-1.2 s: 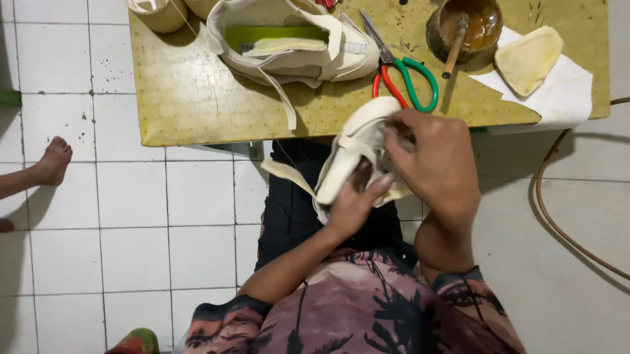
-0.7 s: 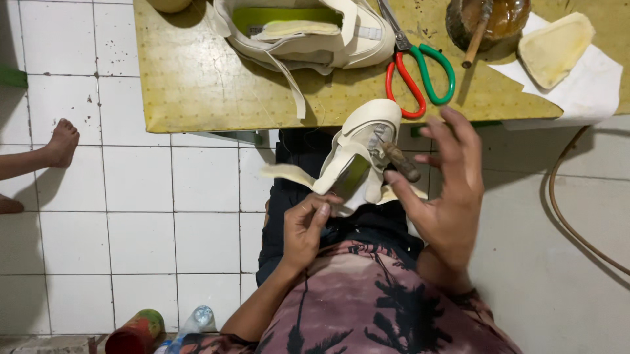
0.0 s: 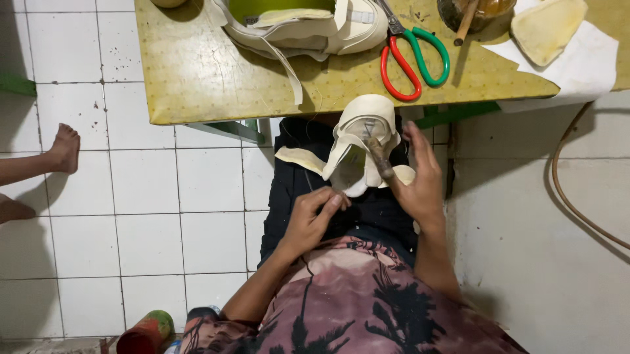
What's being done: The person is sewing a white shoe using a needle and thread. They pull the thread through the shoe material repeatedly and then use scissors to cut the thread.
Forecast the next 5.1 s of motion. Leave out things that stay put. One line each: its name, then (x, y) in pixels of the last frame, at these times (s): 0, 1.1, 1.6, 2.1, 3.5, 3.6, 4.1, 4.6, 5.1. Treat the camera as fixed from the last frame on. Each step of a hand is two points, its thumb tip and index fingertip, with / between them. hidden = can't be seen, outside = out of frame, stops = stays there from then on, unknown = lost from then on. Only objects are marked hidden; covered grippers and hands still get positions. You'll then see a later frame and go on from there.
white shoe with straps: (360, 144) (360, 144) (360, 144) (360, 144) (339, 160) (338, 156) (341, 156) (335, 151) (336, 148)
wooden-handled sewing awl: (379, 156) (379, 156) (379, 156) (379, 156) hidden hidden hidden hidden (403, 140)
thin sewing thread: (309, 183) (317, 195) (298, 198) (300, 189) (283, 165) (282, 161) (288, 156) stops
left hand: (340, 195)/(345, 209) (218, 179)/(257, 181) (342, 229)/(345, 209) (331, 206)/(335, 211) (349, 156)/(348, 167) (350, 152)/(349, 163) (356, 157)/(350, 170) (341, 145)/(345, 161) (340, 149)/(345, 156)
right hand: (383, 164)/(413, 122) (380, 205)/(377, 205) (344, 214)/(341, 214) (365, 206)/(364, 205) (355, 139)/(353, 142) (357, 134)/(354, 137) (363, 132)/(363, 135) (349, 135)/(348, 131) (398, 115)/(391, 120)

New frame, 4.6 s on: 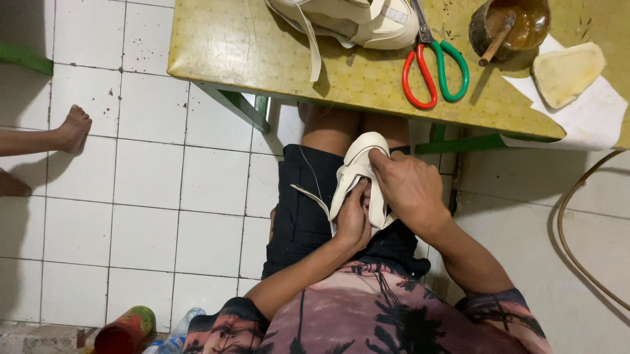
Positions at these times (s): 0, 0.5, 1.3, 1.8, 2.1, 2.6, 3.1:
wooden-handled sewing awl: hidden (431, 180) (459, 195) (432, 199) (417, 201) (399, 186) (399, 186)
left hand: (366, 174)/(368, 191) (368, 180)/(372, 187) (368, 179)/(376, 189) (365, 174)/(377, 168) (369, 171)/(379, 167) (374, 168)/(377, 162) (374, 168)/(377, 162)
right hand: (378, 167)/(376, 163) (432, 157)/(424, 161) (486, 171)/(476, 176) (475, 187)/(480, 172) (404, 185)/(398, 173) (388, 169)/(381, 160) (389, 168)/(381, 160)

